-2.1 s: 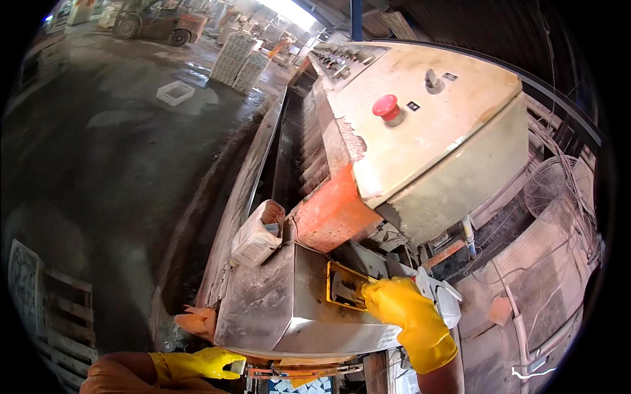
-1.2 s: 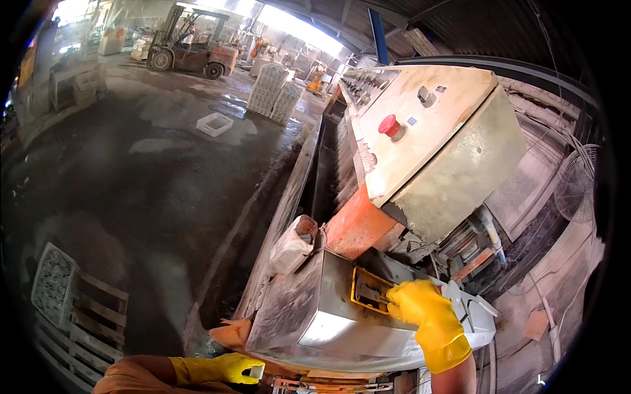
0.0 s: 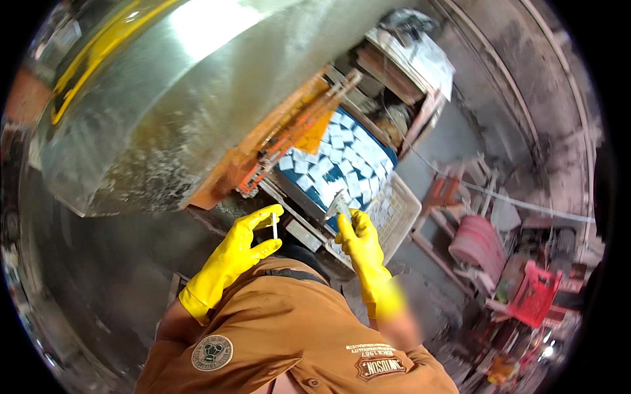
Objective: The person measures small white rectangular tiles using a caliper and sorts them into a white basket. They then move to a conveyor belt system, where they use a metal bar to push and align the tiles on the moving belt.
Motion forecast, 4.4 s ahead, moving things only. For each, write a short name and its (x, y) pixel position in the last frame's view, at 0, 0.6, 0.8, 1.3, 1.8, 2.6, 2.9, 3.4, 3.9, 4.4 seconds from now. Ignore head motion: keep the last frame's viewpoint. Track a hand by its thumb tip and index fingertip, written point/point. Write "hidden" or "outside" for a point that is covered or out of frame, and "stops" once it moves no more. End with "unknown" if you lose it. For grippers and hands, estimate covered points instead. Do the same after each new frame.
metal caliper: (340, 207) (325, 223) (319, 228) (318, 232) (317, 233) (318, 232) (318, 232) (316, 233) (313, 233) (311, 234)
small white tile: (275, 226) (300, 234) (300, 238) (300, 241) (297, 241) (297, 239) (297, 239) (294, 240) (294, 243) hidden
left hand: (279, 245)/(279, 210) (303, 251)/(305, 224) (303, 254)/(306, 227) (304, 256)/(306, 229) (299, 255)/(304, 229) (298, 251)/(303, 229) (297, 250)/(302, 230) (294, 251)/(300, 231) (300, 236)/(301, 231) (303, 236)/(297, 230)
right hand: (337, 220)/(340, 214) (340, 237)/(340, 210) (334, 240)/(333, 213) (332, 243)/(330, 218) (330, 244)/(329, 220) (329, 243)/(328, 220) (328, 243)/(326, 222) (325, 245)/(324, 223) (323, 245)/(322, 224) (318, 245)/(318, 224)

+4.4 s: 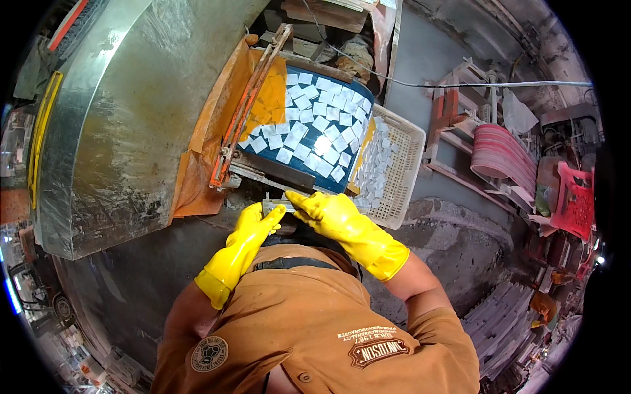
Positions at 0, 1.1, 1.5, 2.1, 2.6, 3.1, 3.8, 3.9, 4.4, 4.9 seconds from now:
metal caliper: (286, 206) (286, 205) (287, 205) (291, 205) (302, 198) (305, 197) (305, 197) (304, 200) (299, 200) (355, 178)
small white tile: hidden hidden hidden hidden (283, 203) (286, 205) (286, 204) (284, 205) (294, 217) hidden
left hand: (283, 210)/(280, 206) (286, 219)/(286, 206) (289, 217)/(287, 207) (288, 218)/(288, 208) (289, 216)/(291, 198) (293, 217)/(296, 196) (294, 216)/(295, 195) (291, 216)/(293, 199) (298, 229)/(295, 207) (265, 162)/(258, 146)
right hand: (298, 215)/(290, 192) (299, 214)/(292, 193) (300, 215)/(293, 193) (302, 215)/(297, 195) (313, 206)/(309, 187) (315, 206)/(312, 186) (315, 207)/(311, 185) (315, 209)/(311, 188) (298, 210)/(300, 204) (348, 185)/(351, 180)

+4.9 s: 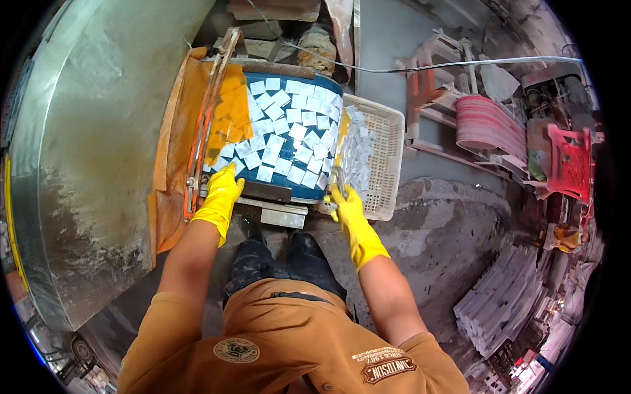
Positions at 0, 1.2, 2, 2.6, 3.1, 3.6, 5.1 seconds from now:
metal caliper: (339, 181) (355, 273) (293, 204) (287, 220) (282, 225) (276, 230) (276, 223)
small white tile: hidden (224, 150) (278, 223) (256, 235) (261, 245) (259, 245) (258, 234)
left hand: (241, 181)/(231, 165) (235, 172)/(231, 149) (280, 239)/(280, 205) (264, 255)/(261, 215) (267, 264)/(259, 223) (263, 261)/(254, 223) (263, 248)/(262, 219)
right hand: (333, 190)/(335, 184) (349, 280)/(354, 274) (284, 225)/(281, 206) (290, 235)/(292, 211) (302, 238)/(297, 207) (294, 239)/(290, 211) (287, 233)/(283, 207)

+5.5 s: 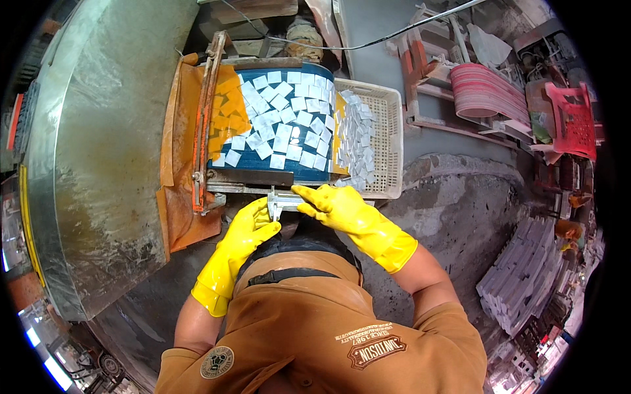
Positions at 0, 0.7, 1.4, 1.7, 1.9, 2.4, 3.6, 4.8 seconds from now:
metal caliper: (291, 200) (356, 208) (370, 264) (367, 255) (365, 251) (330, 200) (256, 189) (259, 185)
small white tile: (273, 214) (251, 175) hidden hidden hidden hidden hidden hidden
small white tile: (233, 158) (233, 158) (233, 156) (234, 157) (238, 159) (252, 179) (239, 199) (242, 196)
left hand: (280, 226)/(276, 199) (259, 179)/(246, 167) (238, 164)/(224, 154) (237, 161)/(227, 153) (237, 159)/(232, 155) (243, 181)/(243, 178) (229, 202)/(234, 196) (235, 204)/(244, 200)
right hand: (303, 209)/(298, 188) (360, 220)/(359, 212) (372, 274)/(371, 270) (369, 268)/(369, 262) (368, 263)/(367, 259) (340, 216)/(336, 206) (270, 197)/(267, 178) (269, 193)/(269, 175)

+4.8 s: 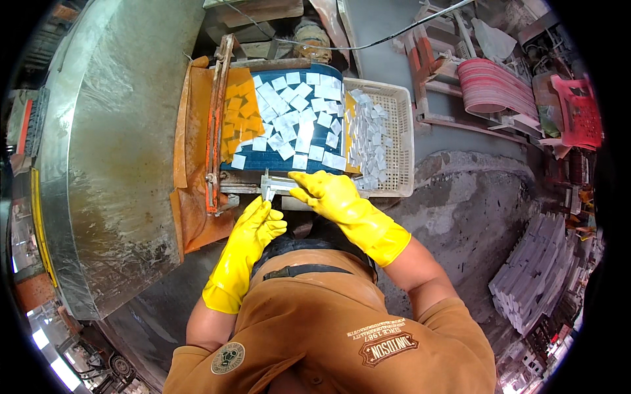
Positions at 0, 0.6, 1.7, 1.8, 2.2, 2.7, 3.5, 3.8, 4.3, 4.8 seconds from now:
metal caliper: (285, 184) (288, 186) (300, 178) (327, 162) (367, 211) (385, 258) (319, 191) (294, 192) (287, 199) (286, 203)
small white tile: (268, 196) (277, 200) (279, 202) (279, 204) (288, 146) hidden hidden hidden hidden hidden
small white tile: (239, 162) (239, 162) (239, 162) (239, 162) (239, 162) (242, 160) (283, 203) (273, 211) (269, 216) (269, 218)
left hand: (260, 205)/(269, 201) (274, 208)/(279, 208) (279, 210)/(282, 215) (280, 209)/(280, 215) (280, 169)/(266, 158) (246, 168)/(233, 157) (284, 220)/(288, 193) (277, 226)/(278, 201) (274, 229)/(274, 203) (274, 232)/(273, 205)
right hand: (296, 192)/(294, 174) (299, 192)/(297, 176) (311, 183)/(309, 172) (330, 174)/(329, 163) (371, 224)/(371, 216) (385, 267)/(387, 262) (328, 206)/(331, 186) (311, 201)/(307, 181) (304, 205)/(301, 186) (300, 210)/(297, 189)

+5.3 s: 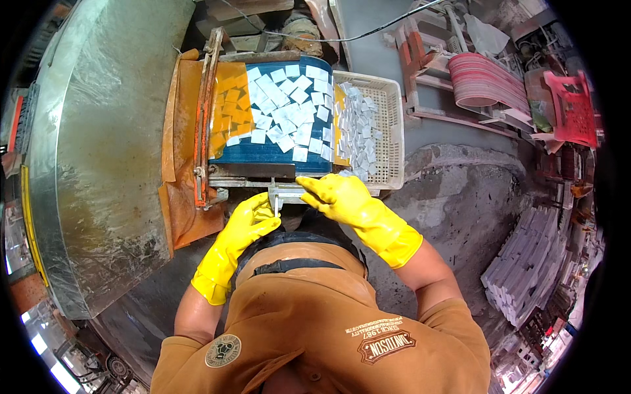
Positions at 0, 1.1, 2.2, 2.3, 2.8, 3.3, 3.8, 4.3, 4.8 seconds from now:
metal caliper: (291, 193) (292, 193) (349, 213) (344, 201) (130, 120) (36, 249) (33, 258) hidden hidden
left hand: (279, 222)/(277, 196) (281, 221)/(278, 197) (255, 187)/(246, 176) (249, 205)/(240, 196) (235, 256)/(229, 254) (234, 281)/(234, 284) (245, 277)/(246, 277) (323, 304)/(324, 302) (338, 307)/(340, 306)
right hand: (305, 199)/(301, 179) (306, 200)/(302, 181) (357, 222)/(357, 216) (352, 210)/(352, 207) (150, 134)/(141, 123) (28, 227)/(22, 239) (28, 230)/(17, 242) (28, 233)/(17, 238) (151, 232)/(122, 225)

